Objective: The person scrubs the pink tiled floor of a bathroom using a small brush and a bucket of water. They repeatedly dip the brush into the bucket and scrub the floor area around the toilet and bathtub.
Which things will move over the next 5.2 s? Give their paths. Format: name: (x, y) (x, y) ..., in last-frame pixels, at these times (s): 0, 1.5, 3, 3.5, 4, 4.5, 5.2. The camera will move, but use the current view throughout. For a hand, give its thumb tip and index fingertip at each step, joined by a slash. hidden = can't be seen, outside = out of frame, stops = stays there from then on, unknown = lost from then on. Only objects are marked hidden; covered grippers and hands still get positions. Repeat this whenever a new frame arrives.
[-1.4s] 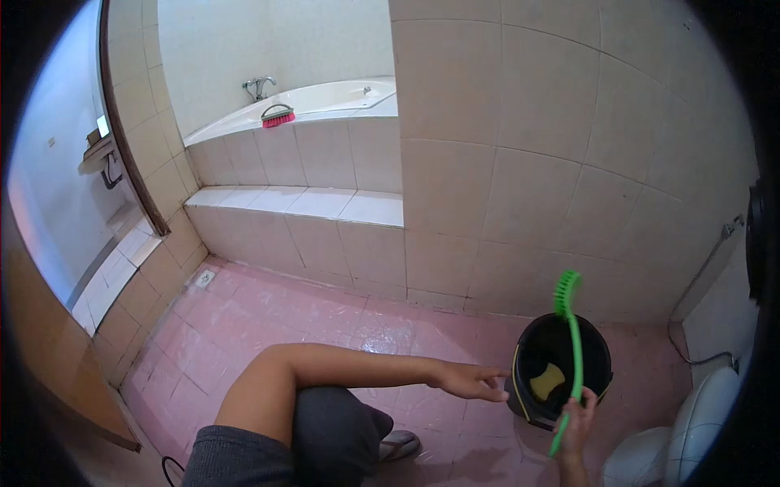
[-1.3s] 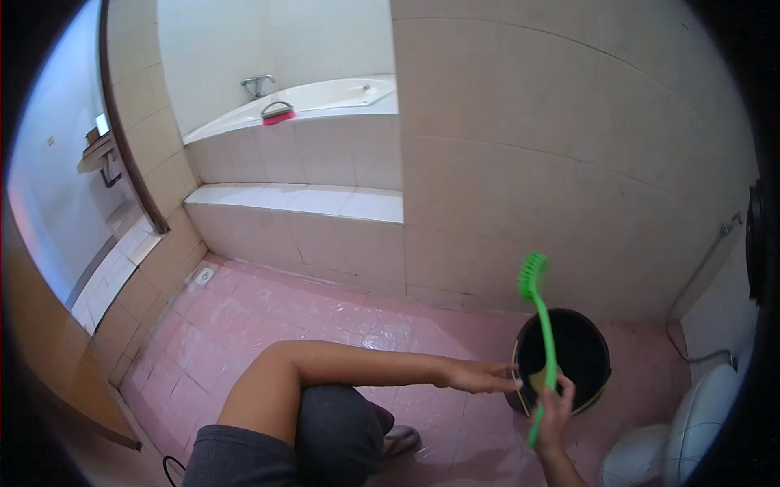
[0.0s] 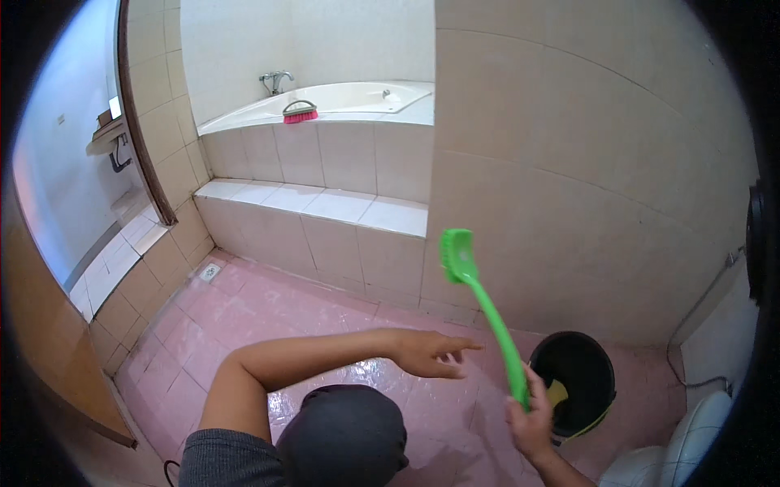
green long-handled toilet brush: (497, 324) (552, 419) (478, 427) (350, 368) (366, 345) (361, 345) (335, 344)
pink-bristled scrub brush: (300, 113) (311, 115) (600, 435) (611, 419) (608, 389) (590, 422) (562, 407)
black bucket with yellow handle: (569, 385) (569, 385) (515, 386) (355, 350) (381, 343) (378, 344) (346, 327)
left hand: (464, 376)/(477, 348) (308, 125)/(307, 110) (477, 347)/(472, 334) (304, 352)/(292, 347) (379, 385)/(376, 347) (375, 380)/(367, 357) (331, 370)/(335, 356)
right hand: (510, 402)/(520, 370) (599, 436)/(614, 418) (565, 453)/(579, 446) (603, 424)/(614, 425) (596, 399)/(600, 409) (573, 437)/(581, 439) (541, 423)/(544, 422)

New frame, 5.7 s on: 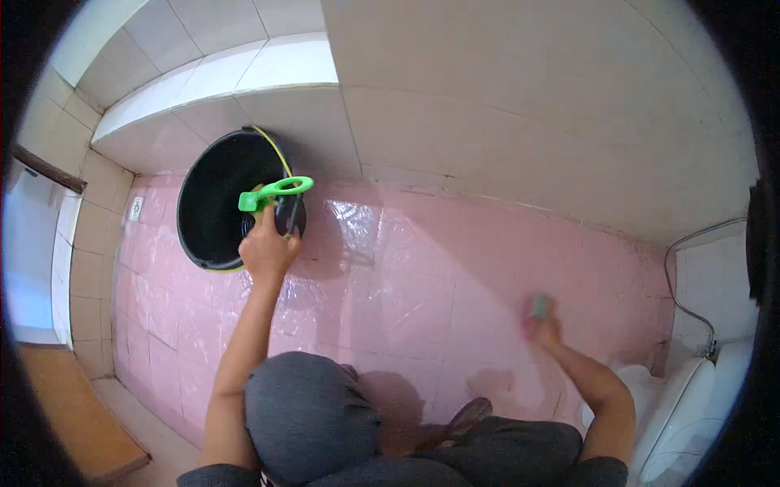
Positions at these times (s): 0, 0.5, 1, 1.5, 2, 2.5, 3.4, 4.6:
green long-handled toilet brush: (273, 191) (278, 185) (270, 181) (278, 180) (299, 193) (299, 193) (299, 193) (300, 181)
pink-bristled scrub brush: (536, 312) (506, 272) (396, 219) (328, 309) (462, 324) (551, 357) (351, 264) (407, 318)
black bucket with yellow handle: (240, 201) (243, 199) (246, 200) (256, 206) (264, 208) stops
left hand: (290, 229)/(272, 206) (288, 235)/(276, 208) (279, 226)/(265, 197) (287, 224)/(276, 197) (449, 400)/(473, 384) outside (314, 205)/(288, 179) (314, 224)/(298, 185)
right hand: (525, 317)/(541, 300) (499, 274)/(518, 267) (395, 237)/(409, 220) (344, 329)/(352, 304) (443, 328)/(470, 321) (551, 346)/(563, 357) (369, 278)/(372, 263) (403, 346)/(412, 343)

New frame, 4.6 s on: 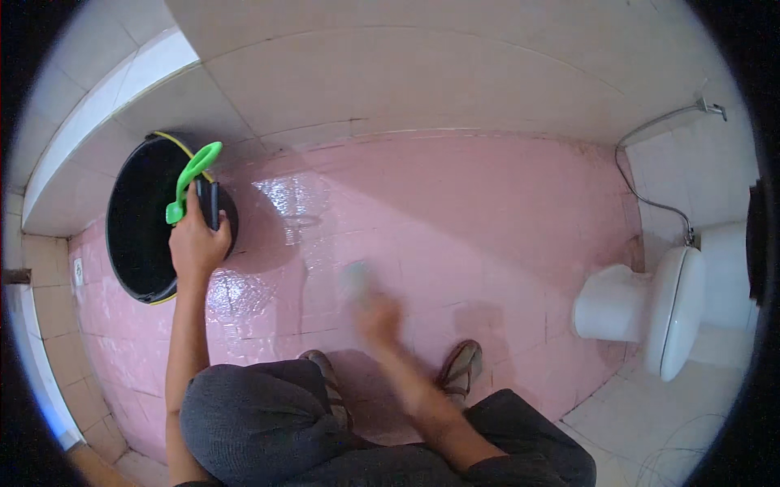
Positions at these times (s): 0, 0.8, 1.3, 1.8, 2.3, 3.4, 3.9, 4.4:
green long-handled toilet brush: (189, 175) (182, 180) (185, 180) (174, 183) (180, 178) (253, 174) (322, 194) (340, 178)
pink-bristled scrub brush: (357, 279) (394, 225) (269, 237) (415, 230) (526, 189) (397, 246) (551, 249) (591, 249)
black bucket with yellow handle: (168, 219) (164, 223) (169, 220) (162, 227) (166, 226) (214, 214) (272, 210) (303, 198)
left hand: (219, 215)/(189, 181) (209, 221)/(180, 188) (214, 222)/(183, 188) (210, 214)/(178, 190) (211, 217)/(178, 189) (291, 225)/(257, 179) (334, 258)/(313, 199) (356, 241)/(335, 186)
right hand: (364, 309)/(373, 302) (365, 247)/(377, 229) (313, 239)/(318, 224) (413, 246)/(423, 232) (505, 184)/(526, 177) (403, 276)/(411, 258) (550, 247)/(557, 239) (574, 238)/(580, 244)

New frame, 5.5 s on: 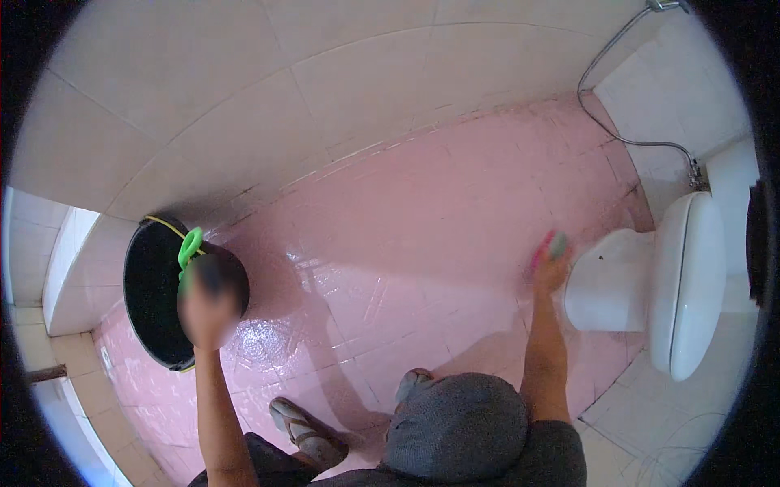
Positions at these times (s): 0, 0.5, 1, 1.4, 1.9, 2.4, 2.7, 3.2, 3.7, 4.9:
pink-bristled scrub brush: (551, 250) (450, 225) (305, 301) (454, 203) (547, 248) (541, 210) (298, 317) (426, 198) (538, 256) (505, 174)
left hand: (221, 291)/(184, 262) (223, 288)/(182, 259) (227, 287)/(185, 259) (225, 286)/(184, 258) (223, 278)/(184, 253) stops
right hand: (529, 242)/(546, 240) (444, 246)/(461, 232) (333, 289)/(337, 283) (451, 221)/(463, 221) (530, 246)/(542, 248) (524, 197)/(540, 202) (314, 307)/(319, 299) (424, 221)/(436, 220) (525, 260)/(533, 255) (472, 172)/(490, 170)

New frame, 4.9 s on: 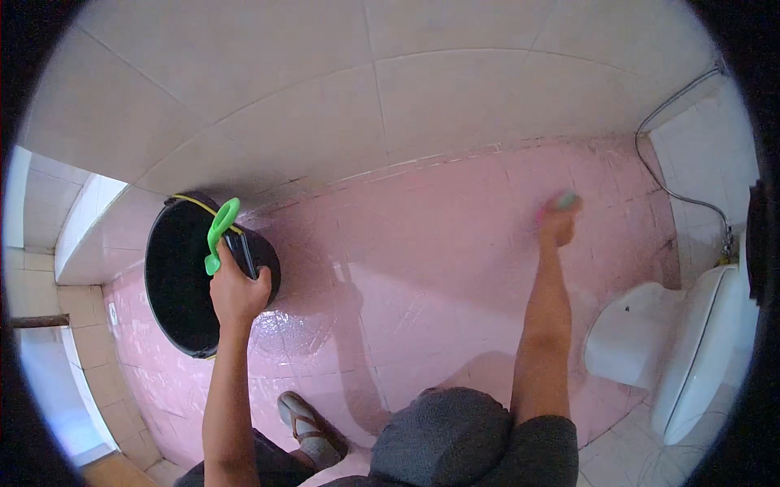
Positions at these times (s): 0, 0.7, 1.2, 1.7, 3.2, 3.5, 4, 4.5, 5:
pink-bristled scrub brush: (559, 206) (566, 268) (593, 306) (553, 257) (511, 295) (521, 260) (369, 326) (355, 274) (557, 290)
left hand: (260, 268)/(217, 237) (261, 261)/(218, 233) (257, 253)/(218, 227) (252, 259)/(212, 235) (264, 252)/(222, 233) (264, 257)/(223, 236) (266, 258)/(220, 227) (260, 265)/(218, 231) (253, 260)/(216, 229)
right hand: (527, 198)/(544, 199) (548, 268)/(563, 268) (578, 292)/(594, 296) (537, 258)/(551, 259) (511, 312)/(525, 299) (514, 279)/(531, 267) (398, 321)/(408, 309) (385, 285)/(395, 274) (541, 300)/(555, 295)

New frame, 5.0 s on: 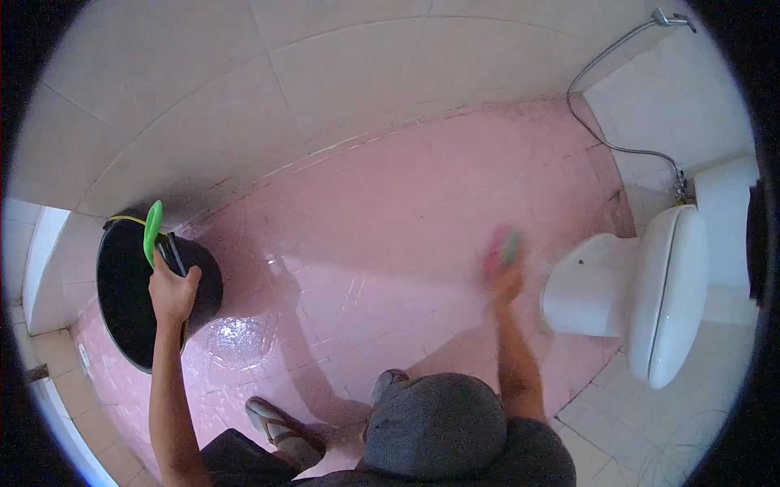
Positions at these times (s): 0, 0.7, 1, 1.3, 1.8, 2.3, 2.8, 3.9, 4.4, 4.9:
green long-handled toilet brush: (152, 233) (148, 236) (148, 244) (147, 248) (135, 262) (135, 262) (131, 267) (126, 277) stops
pink-bristled scrub brush: (503, 251) (300, 253) (528, 196) (311, 193) (459, 174) (407, 161) (413, 192) (228, 345) (236, 346) (426, 291)
black bucket with yellow handle: (156, 290) (152, 291) (154, 292) (151, 293) (133, 303) (131, 304) (126, 306) (122, 318) stops
left hand: (190, 270)/(152, 247) (188, 272)/(150, 250) (190, 281)/(149, 259) (188, 281)/(151, 254) (172, 289)/(137, 266) (173, 286)/(140, 262) (168, 293)/(138, 267) (271, 481)/(288, 465) outside (149, 301)/(128, 274)
right hand: (487, 263)/(502, 257) (332, 258)/(336, 240) (503, 184)/(519, 192) (330, 210)/(341, 202) (448, 170)/(467, 162) (377, 172)/(393, 160) (416, 178)/(439, 176) (247, 354)/(237, 334) (257, 353)/(259, 338) (401, 293)/(426, 292)

